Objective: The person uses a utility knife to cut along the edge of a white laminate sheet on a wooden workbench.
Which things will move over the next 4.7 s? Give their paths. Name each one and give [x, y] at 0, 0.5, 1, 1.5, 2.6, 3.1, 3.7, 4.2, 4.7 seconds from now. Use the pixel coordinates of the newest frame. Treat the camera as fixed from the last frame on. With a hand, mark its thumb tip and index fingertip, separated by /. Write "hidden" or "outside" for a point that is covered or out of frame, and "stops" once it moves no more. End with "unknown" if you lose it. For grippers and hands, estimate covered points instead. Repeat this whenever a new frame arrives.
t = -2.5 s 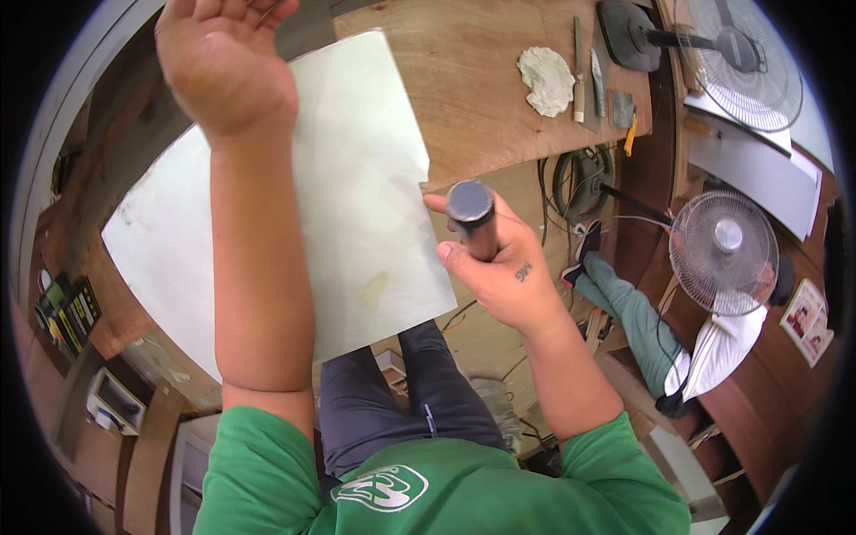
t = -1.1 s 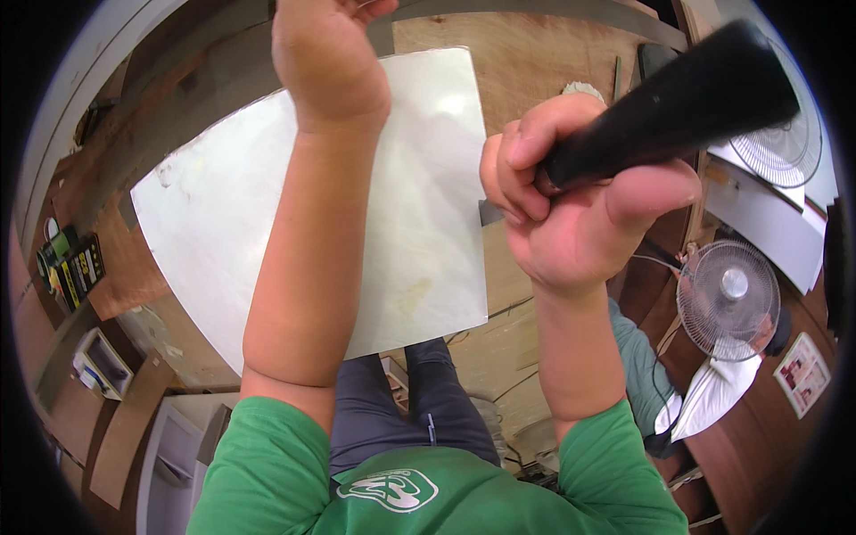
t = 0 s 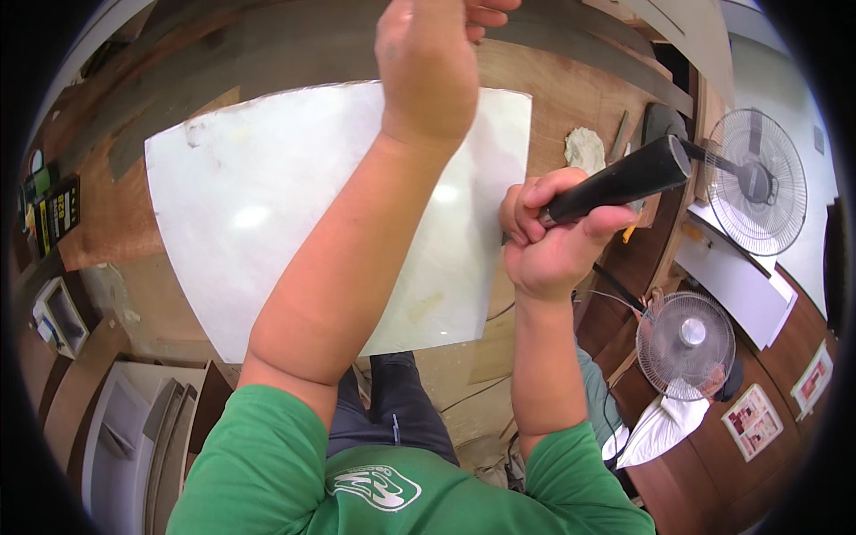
black-handled knife: [578, 203] [617, 194] [599, 177] [622, 180] [618, 189] [568, 162] [595, 166] [599, 161] [609, 144]
left hand: outside outside outside [542, 58]/[514, 63] [522, 57]/[492, 89] [526, 52]/[493, 87] [535, 51]/[493, 89] [537, 52]/[496, 90] [538, 46]/[504, 83]
right hand: [643, 225]/[536, 198] [711, 206]/[613, 170] [675, 163]/[586, 151] [719, 204]/[590, 168] [699, 208]/[575, 181] [635, 179]/[530, 168] [662, 190]/[541, 172] [679, 185]/[559, 163] [686, 162]/[563, 145]

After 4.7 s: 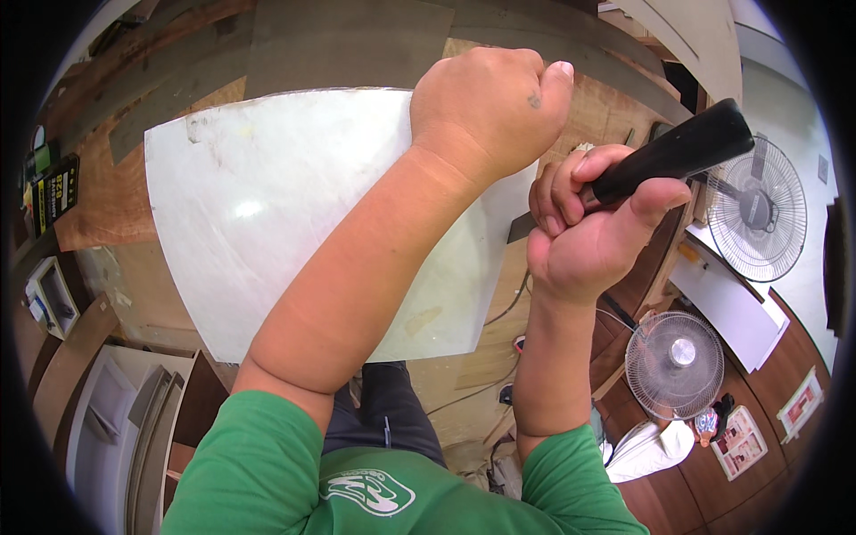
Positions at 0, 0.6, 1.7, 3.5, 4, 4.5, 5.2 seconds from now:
black-handled knife: [623, 179] [594, 174] [627, 220] [555, 220] [621, 204] [607, 164] [603, 158]
left hand: [560, 69]/[521, 102] [552, 72]/[511, 106] [548, 72]/[509, 98] [543, 68]/[514, 83] [546, 70]/[515, 87] [552, 65]/[509, 103] [558, 66]/[518, 106]
right hand: [697, 205]/[577, 174] [660, 196]/[561, 180] [646, 224]/[584, 198] [529, 205]/[514, 199] [661, 224]/[577, 151] [667, 174]/[560, 155] [650, 174]/[557, 159]

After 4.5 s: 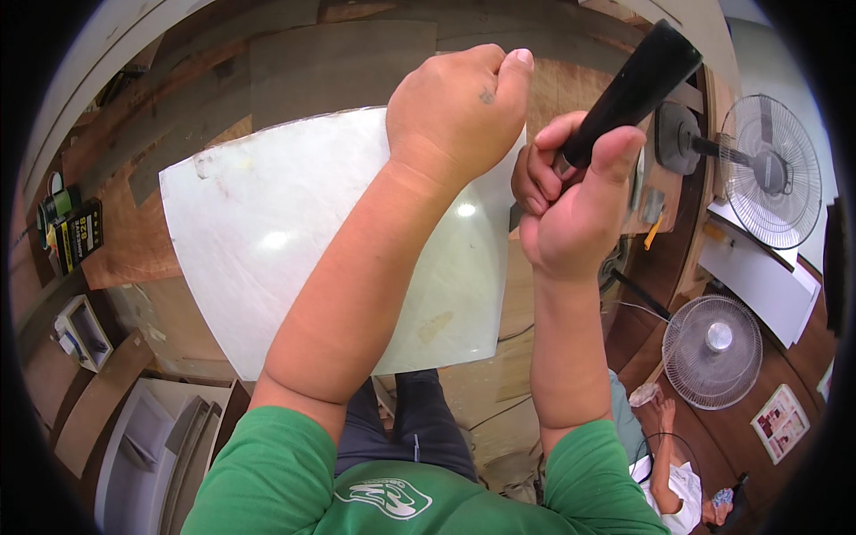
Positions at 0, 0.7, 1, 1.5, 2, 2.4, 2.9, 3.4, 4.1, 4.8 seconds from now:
black-handled knife: [588, 140] [586, 136] [587, 134] [594, 136] [588, 130] [628, 147] [587, 123] [647, 187] [489, 287] [504, 284]
left hand: [522, 55]/[490, 101] [527, 54]/[499, 102] [521, 56]/[493, 102] [522, 53]/[499, 98] [523, 57]/[497, 103] [516, 56]/[491, 101] [520, 58]/[493, 102] [516, 59]/[492, 101] [485, 43]/[479, 62] [503, 46]/[490, 65]
right hand: [652, 137]/[543, 141] [635, 141]/[542, 146] [639, 140]/[538, 146] [655, 141]/[547, 141] [636, 135]/[542, 140] [695, 160]/[571, 145] [639, 136]/[538, 133] [670, 189]/[607, 178] [476, 291]/[507, 209] [484, 287]/[501, 213]

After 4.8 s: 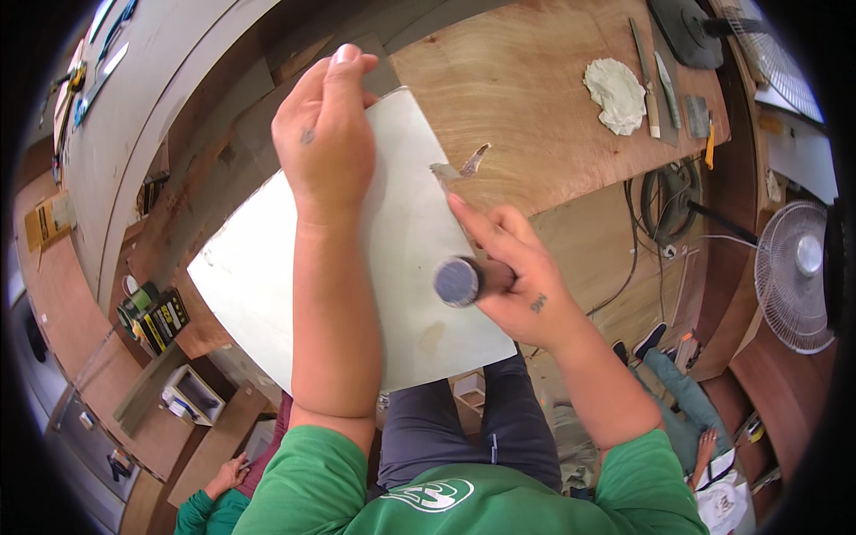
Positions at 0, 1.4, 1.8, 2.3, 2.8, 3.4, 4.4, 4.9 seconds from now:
black-handled knife: [488, 277] [562, 320] [542, 333] [524, 330] [520, 329] [513, 307] [531, 351] [524, 356]
left hand: [342, 50]/[366, 66] [362, 50]/[376, 68] [361, 47]/[376, 84] [361, 46]/[373, 106] [372, 44]/[376, 103] stops
right hand: [473, 284]/[452, 203] [543, 325]/[516, 272] [514, 320]/[488, 278] [486, 297]/[480, 269] [482, 279]/[486, 260] [474, 259]/[482, 257] [493, 330]/[486, 279] [502, 330]/[505, 285]

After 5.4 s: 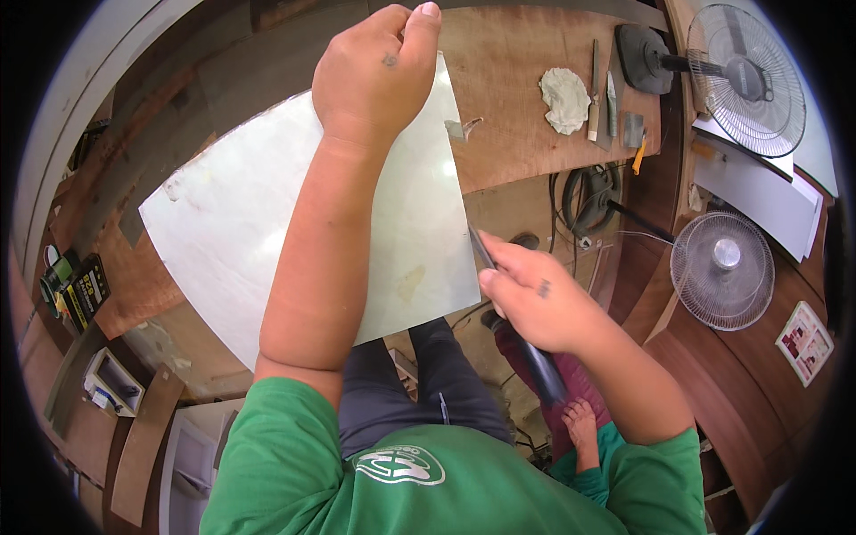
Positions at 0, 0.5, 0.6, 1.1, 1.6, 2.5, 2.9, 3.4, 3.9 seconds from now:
black-handled knife: [512, 308] [524, 294] [529, 289] [513, 272] [521, 295] [509, 338] [519, 357] [511, 403] [527, 386]
left hand: [430, 6]/[410, 57] [430, 14]/[413, 50] [428, 14]/[414, 44] [436, 14]/[412, 58] [431, 9]/[406, 59] [433, 8]/[409, 46] [422, 12]/[401, 21] [402, 81]/[399, 34] [435, 327]/[456, 293]
right hand: [490, 279]/[481, 248] [501, 280]/[491, 246] [510, 272]/[492, 223] [483, 221]/[487, 229] [494, 263]/[478, 253] [491, 307]/[486, 273] [508, 353]/[518, 327] [505, 402]/[505, 392] [522, 389]/[522, 378]

